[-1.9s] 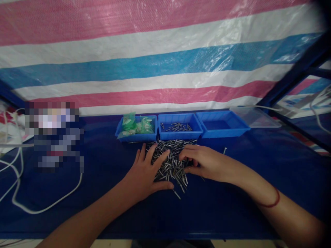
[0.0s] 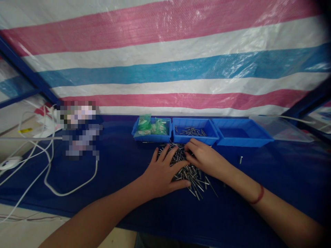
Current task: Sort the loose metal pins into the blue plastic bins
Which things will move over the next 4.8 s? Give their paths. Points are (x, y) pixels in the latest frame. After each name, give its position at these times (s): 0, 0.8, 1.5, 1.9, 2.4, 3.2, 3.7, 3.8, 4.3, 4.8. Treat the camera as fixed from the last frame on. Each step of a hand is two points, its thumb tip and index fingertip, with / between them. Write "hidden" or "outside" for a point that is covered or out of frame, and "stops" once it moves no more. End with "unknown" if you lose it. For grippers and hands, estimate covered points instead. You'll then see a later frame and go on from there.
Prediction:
pile of loose metal pins: (190, 172) (190, 172) (190, 172) (190, 172) (190, 172) (189, 168) (183, 166) (182, 166) (190, 164) (190, 164)
metal pin: hidden (185, 155) (185, 153) (186, 153) (214, 141) hidden hidden hidden hidden hidden
left hand: (190, 186)/(189, 162) (184, 158)/(182, 157) (181, 156)/(182, 154) (181, 155)/(184, 155) (193, 198)/(188, 160) (194, 197)/(190, 159) (190, 181)/(182, 152) (190, 181)/(182, 152) (191, 182)/(179, 149) (189, 181)/(182, 151)
right hand: (186, 152)/(186, 154) (190, 153)/(188, 155) (188, 155)/(187, 158) (192, 155)/(190, 153) (219, 145)/(215, 141) (199, 191)/(200, 157) (183, 168)/(179, 156) (183, 166)/(179, 158) (199, 159)/(194, 158) (205, 171)/(206, 175)

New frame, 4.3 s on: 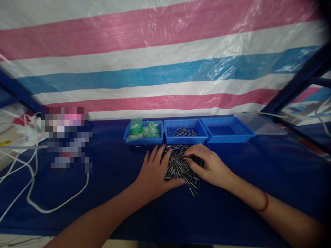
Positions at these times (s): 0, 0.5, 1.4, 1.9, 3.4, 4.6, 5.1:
metal pin: hidden hidden hidden (184, 165) (189, 148) hidden hidden
left hand: (184, 183)/(171, 152) (182, 182)/(174, 153) (182, 177)/(185, 164) (182, 169)/(184, 167) (172, 166)/(177, 165) (181, 167)/(180, 165) (179, 166)/(180, 165)
right hand: (190, 160)/(185, 160) (196, 172)/(197, 175) (191, 166)/(190, 168) (187, 169)/(187, 167) (193, 152)/(190, 152) (187, 166)/(186, 169) (186, 165)/(184, 166)

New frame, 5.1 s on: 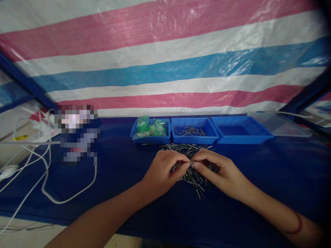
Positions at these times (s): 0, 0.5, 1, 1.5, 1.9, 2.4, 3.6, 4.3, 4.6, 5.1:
metal pin: (191, 163) (192, 165) (201, 132) hidden hidden hidden hidden hidden hidden hidden
left hand: (188, 166)/(189, 165) (190, 168)/(190, 165) (184, 163)/(188, 151) (181, 165)/(188, 160) (190, 175)/(192, 169) (199, 199)/(198, 192) (197, 185)/(194, 174) (190, 168)/(191, 166) (191, 168)/(190, 164) (190, 168)/(193, 163)
right hand: (195, 165)/(193, 166) (197, 173)/(196, 168) (204, 139)/(204, 134) (205, 182)/(199, 183) (204, 182)/(197, 188) (205, 184)/(198, 189) (200, 170)/(194, 170) (194, 164)/(191, 168) (192, 166)/(191, 176) (193, 168)/(191, 171)

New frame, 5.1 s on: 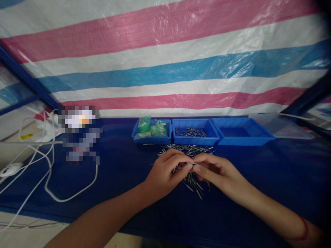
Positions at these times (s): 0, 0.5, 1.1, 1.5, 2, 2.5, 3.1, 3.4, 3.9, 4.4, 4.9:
metal pin: hidden hidden hidden hidden hidden hidden (193, 166) (194, 166) (195, 164) (203, 140) hidden
left hand: (190, 167)/(194, 163) (191, 166)/(193, 166) (199, 195)/(199, 180) (193, 184)/(192, 181) (193, 183)/(194, 178) (193, 183)/(193, 178) (194, 172)/(192, 168) (194, 170)/(193, 169) (191, 167)/(193, 165) (190, 166)/(194, 153) (182, 166)/(189, 164)
right hand: (193, 168)/(191, 171) (201, 170)/(199, 167) (202, 167)/(204, 171) (202, 183)/(200, 186) (201, 177)/(198, 180) (199, 174)/(197, 179) (196, 172)/(195, 172) (196, 172)/(195, 171) (198, 169)/(199, 168) (207, 149)/(206, 146) (196, 187)/(194, 184)

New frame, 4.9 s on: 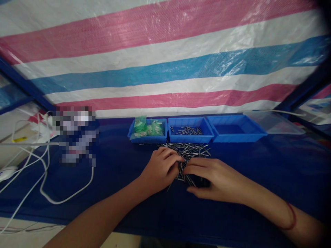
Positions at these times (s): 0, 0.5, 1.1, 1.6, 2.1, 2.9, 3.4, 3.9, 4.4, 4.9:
metal pin: hidden hidden hidden hidden hidden (186, 159) (186, 161) (183, 157) (190, 133) hidden
left hand: (177, 164)/(184, 163) (182, 170)/(185, 164) (190, 192)/(187, 160) (187, 186)/(187, 163) (187, 181)/(188, 160) (183, 163)/(184, 161) (187, 167)/(186, 167) (183, 162)/(180, 162) (170, 156)/(173, 154) (173, 161)/(177, 160)
right hand: (190, 185)/(189, 181) (190, 176)/(185, 177) (191, 172)/(188, 172) (190, 170)/(187, 169) (195, 165)/(189, 166) (190, 162)/(188, 161) (190, 164)/(189, 163) (192, 160)/(186, 160) (194, 138)/(193, 135) (183, 169)/(180, 165)

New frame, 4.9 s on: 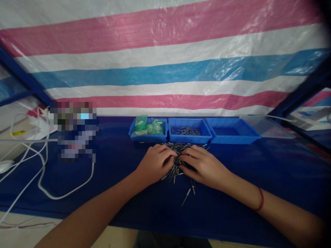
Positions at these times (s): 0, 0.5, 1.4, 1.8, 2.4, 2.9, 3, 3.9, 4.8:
metal pin: hidden hidden (183, 157) (183, 157) (184, 158) (191, 129) hidden hidden hidden
left hand: (173, 158)/(177, 158) (177, 164)/(180, 163) (182, 160)/(181, 159) (181, 159)/(182, 158) (181, 160)/(183, 162) (183, 166)/(184, 159) (184, 171)/(184, 162) (179, 167)/(179, 166) (184, 181)/(177, 166)
right hand: (182, 167)/(179, 163) (185, 163)/(183, 165) (186, 160)/(185, 162) (185, 162)/(182, 163) (188, 164)/(189, 162) (195, 135)/(195, 130) (195, 138)/(194, 133) (182, 171)/(183, 171) (183, 174)/(178, 167)

